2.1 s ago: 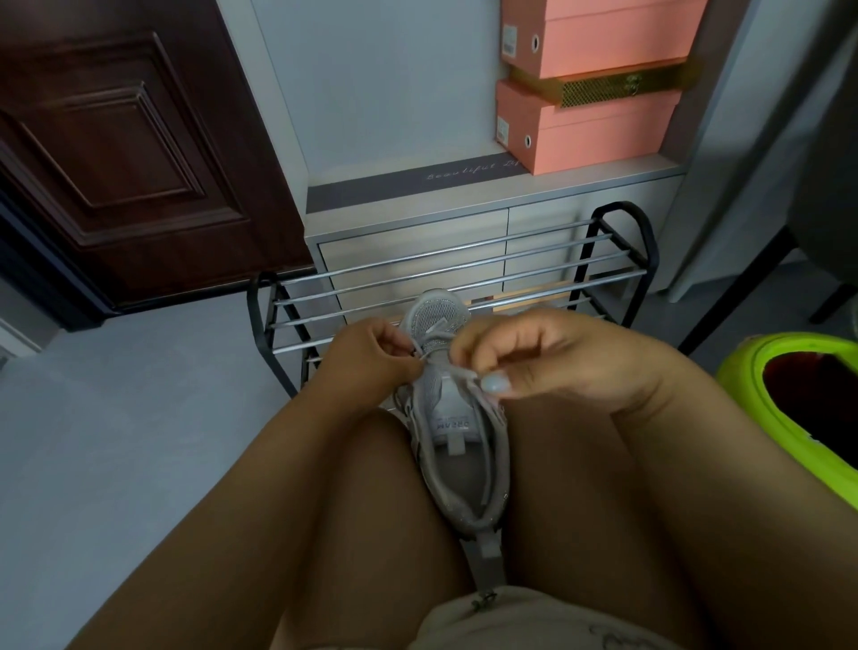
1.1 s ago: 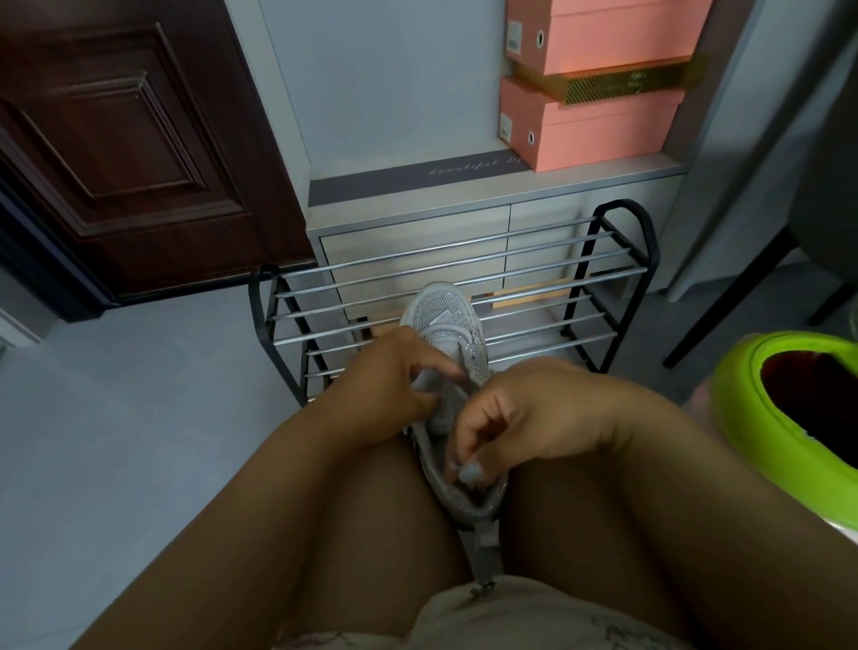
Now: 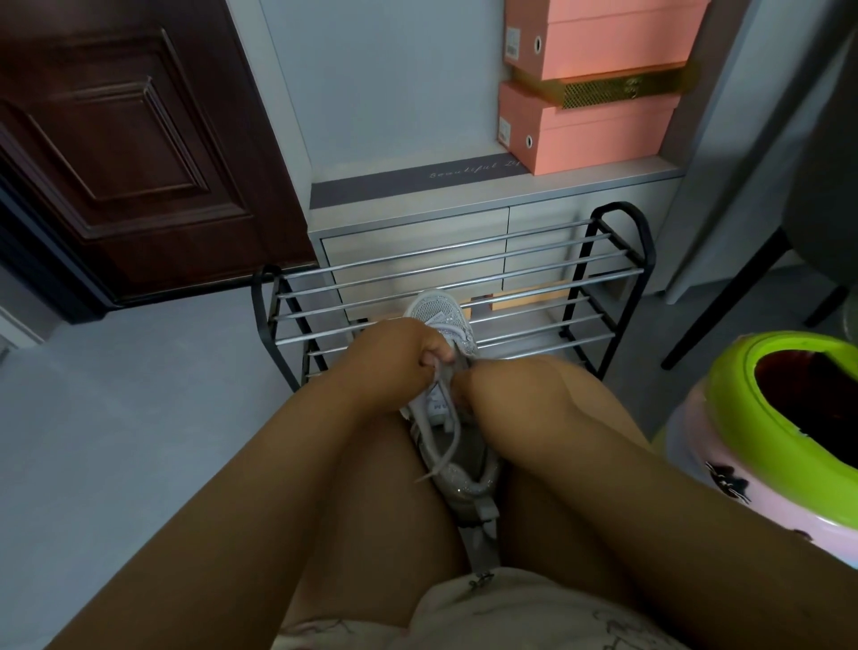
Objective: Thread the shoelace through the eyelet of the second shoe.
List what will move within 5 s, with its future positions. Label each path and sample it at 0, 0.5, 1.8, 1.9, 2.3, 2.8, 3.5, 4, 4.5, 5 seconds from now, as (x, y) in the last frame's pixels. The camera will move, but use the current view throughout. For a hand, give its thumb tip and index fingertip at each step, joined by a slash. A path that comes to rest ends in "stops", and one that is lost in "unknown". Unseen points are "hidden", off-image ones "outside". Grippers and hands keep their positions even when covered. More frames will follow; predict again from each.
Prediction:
light gray sneaker: (448, 409) (456, 407) (455, 413) (455, 413) (447, 424) (446, 431) (450, 427) (453, 408) (450, 396) (449, 387)
light gray shoelace: (446, 399) (453, 398) (453, 392) (453, 392) (445, 435) (436, 431) (433, 411) (453, 328) (446, 273) (439, 235)
left hand: (426, 366)/(454, 355) (453, 367)/(467, 360) (463, 363)/(457, 371) (456, 357)/(451, 374) (464, 354)/(442, 401) (438, 377)/(439, 402) (420, 421)/(449, 409) (445, 344)/(457, 334) (438, 284)/(450, 273) (447, 263)/(455, 278)
right hand: (471, 386)/(461, 382) (479, 401)/(476, 361) (468, 408)/(477, 377) (461, 411)/(469, 389) (473, 420)/(437, 413) (470, 426)/(424, 423) (468, 431)/(428, 415) (489, 355)/(463, 329) (439, 299)/(461, 320) (433, 217)/(435, 240)

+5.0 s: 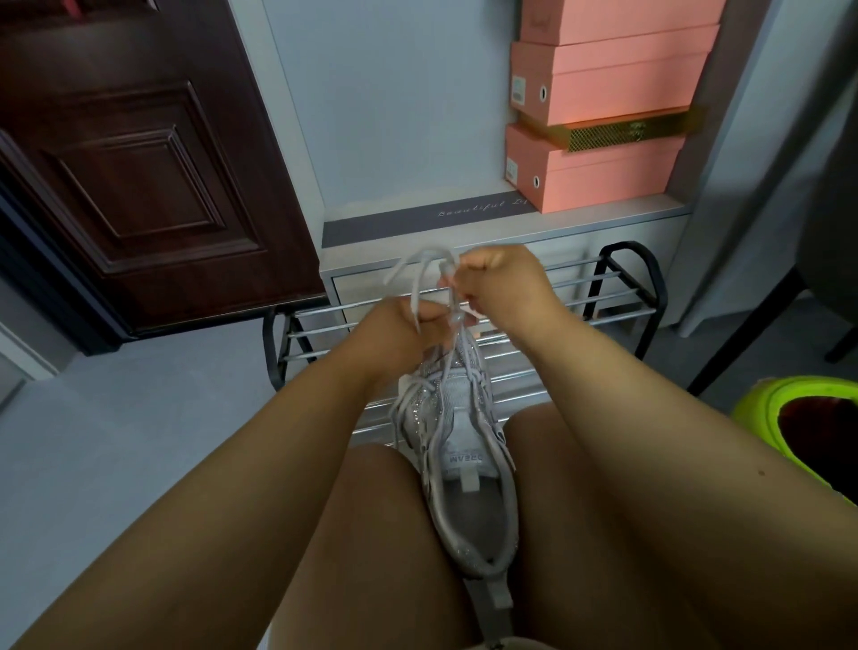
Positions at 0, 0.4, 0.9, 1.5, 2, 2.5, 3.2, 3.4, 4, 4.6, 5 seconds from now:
light gray shoelace: (449, 288) (419, 229) (453, 248) (441, 272) (446, 275) (454, 328) (459, 325) (467, 327) (484, 311) (439, 232) (437, 290)
left hand: (457, 316)/(465, 330) (399, 169)/(423, 163) (453, 284)/(465, 291) (436, 197)/(449, 220) (437, 220)/(446, 255) (453, 347)/(459, 367) (469, 322)/(475, 344) (451, 315)/(462, 336) (432, 291)/(443, 313) (364, 341)/(376, 354) (370, 380)/(371, 373)
right hand: (443, 270)/(445, 293) (413, 272)/(420, 292) (436, 159)/(431, 188) (433, 316)/(436, 342) (434, 274)/(438, 307) (440, 282)/(432, 311) (447, 277)/(445, 314) (457, 268)/(449, 304) (465, 228)/(468, 273) (504, 145)/(498, 182) (490, 194)/(476, 221)

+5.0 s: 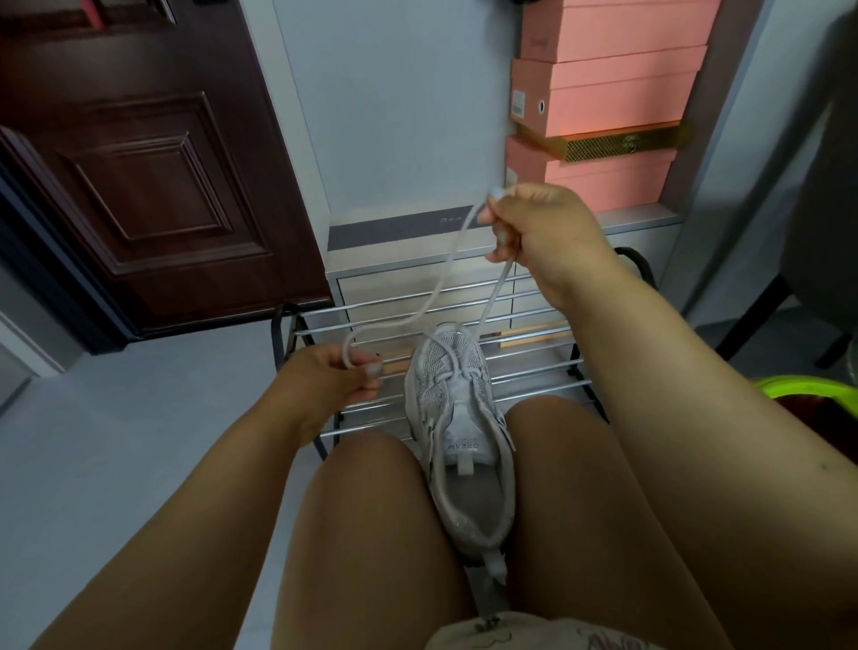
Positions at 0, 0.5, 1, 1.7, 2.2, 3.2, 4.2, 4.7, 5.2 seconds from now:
light gray shoelace: (440, 284) (434, 342) (432, 347) (434, 350) (431, 350) (442, 387) (413, 366) (421, 412) (429, 457)
left hand: (375, 370)/(376, 362) (416, 393)/(418, 387) (414, 393)/(422, 399) (420, 381)/(425, 388) (434, 380)/(434, 391) (420, 423)/(427, 391) (406, 380)/(425, 359) (436, 425)/(425, 408) (428, 410)/(427, 400)
right hand: (490, 195)/(477, 219) (454, 386)/(472, 406) (449, 411)/(439, 402) (450, 410)/(447, 405) (462, 408)/(442, 404) (465, 470)/(453, 463) (430, 413)/(445, 427) unknown

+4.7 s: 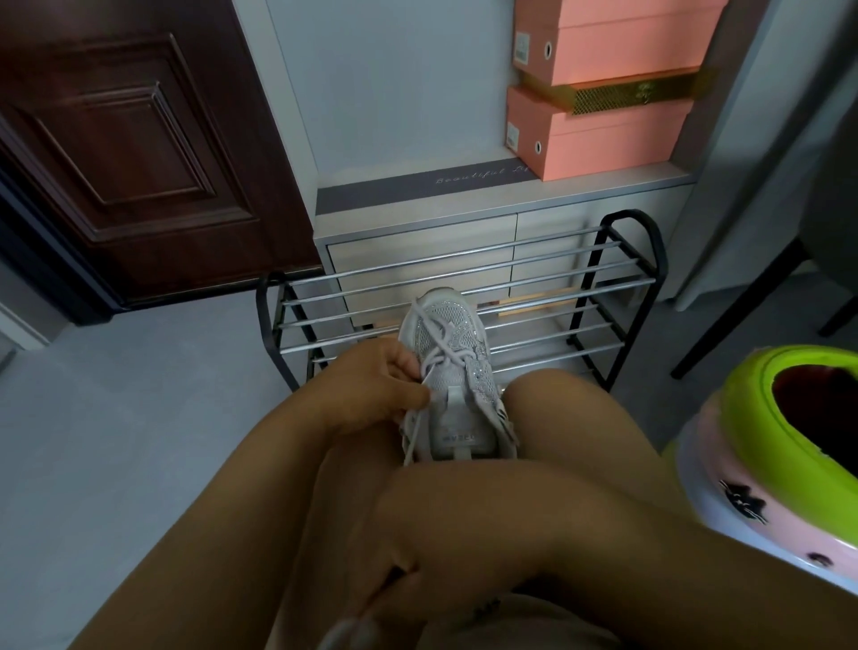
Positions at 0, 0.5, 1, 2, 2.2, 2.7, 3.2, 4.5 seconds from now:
light gray sneaker: (454, 409) (456, 419) (457, 416) (452, 417) (449, 415) (457, 414) (457, 414) (472, 435)
light gray shoelace: (416, 389) (424, 436) (443, 418) (369, 407) (377, 392) (396, 387) (419, 380) (514, 313)
left hand: (432, 402)/(421, 383) (423, 386)/(422, 376) (441, 389)/(420, 368) (396, 388)/(393, 393) (359, 404)/(355, 412) (342, 400)/(338, 409) (468, 249)/(469, 296) (473, 346)/(460, 369)

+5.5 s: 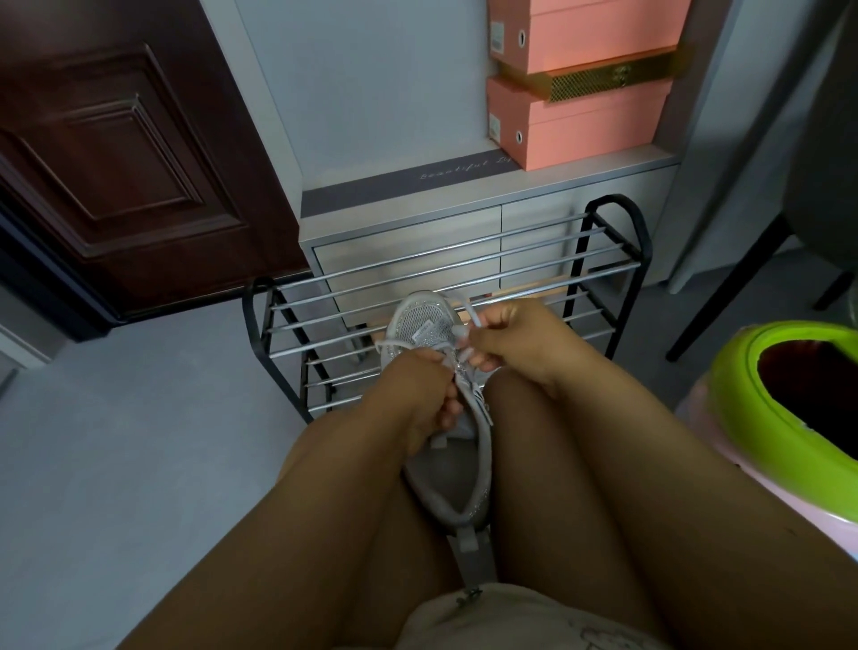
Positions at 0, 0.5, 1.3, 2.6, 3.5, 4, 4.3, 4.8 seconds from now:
light gray shoelace: (463, 328) (445, 350) (371, 263) (417, 338) (451, 344) (433, 357) (405, 332) (382, 335)
left hand: (446, 363)/(457, 367) (453, 372)/(461, 380) (422, 332)/(429, 344) (292, 238)/(302, 260) (457, 351)/(445, 388) (432, 363)/(424, 374) (341, 290)/(333, 303) (341, 241)/(352, 252)
right hand: (451, 334)/(458, 343) (471, 389)/(451, 356) (397, 211)/(392, 223) (468, 295)/(472, 309) (468, 312)/(463, 332) (470, 322)/(467, 331) (464, 342)/(460, 343) (411, 339)/(403, 340)

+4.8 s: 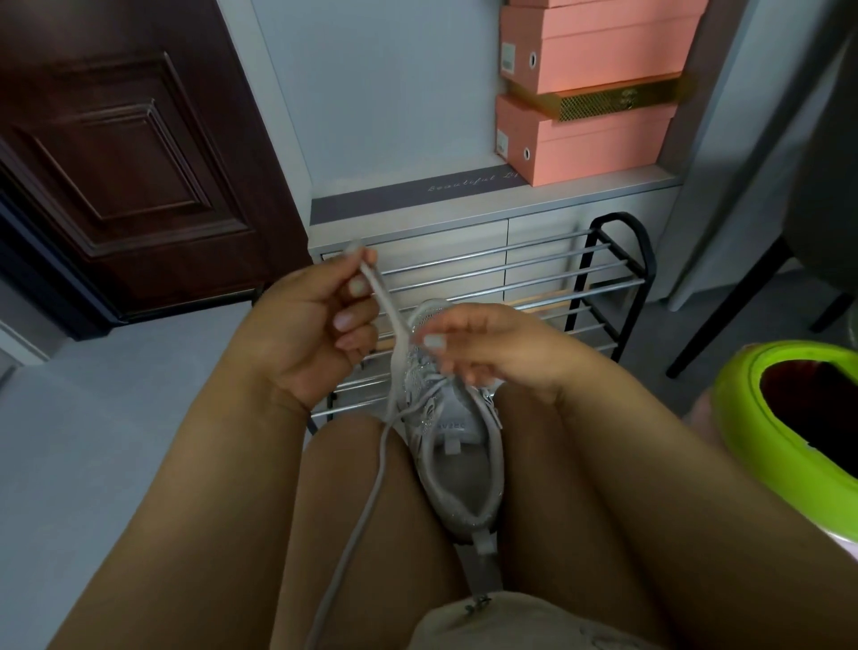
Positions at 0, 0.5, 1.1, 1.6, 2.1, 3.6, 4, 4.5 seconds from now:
light gray shoelace: (401, 342) (390, 316) (395, 361) (400, 362) (380, 384) (408, 368) stops
left hand: (364, 249)/(375, 260) (274, 220)/(287, 222) (348, 277)/(363, 259) (361, 295)/(380, 288) (336, 317)/(353, 324) (417, 379)/(418, 365) (416, 377)/(413, 373) (419, 374)/(415, 381)
right hand: (426, 347)/(418, 348) (453, 374)/(444, 384) (418, 390)/(397, 381) (399, 363)/(398, 366) (406, 413)/(394, 390) (445, 419)/(437, 363) (439, 411)/(422, 350) (439, 404)/(430, 364)

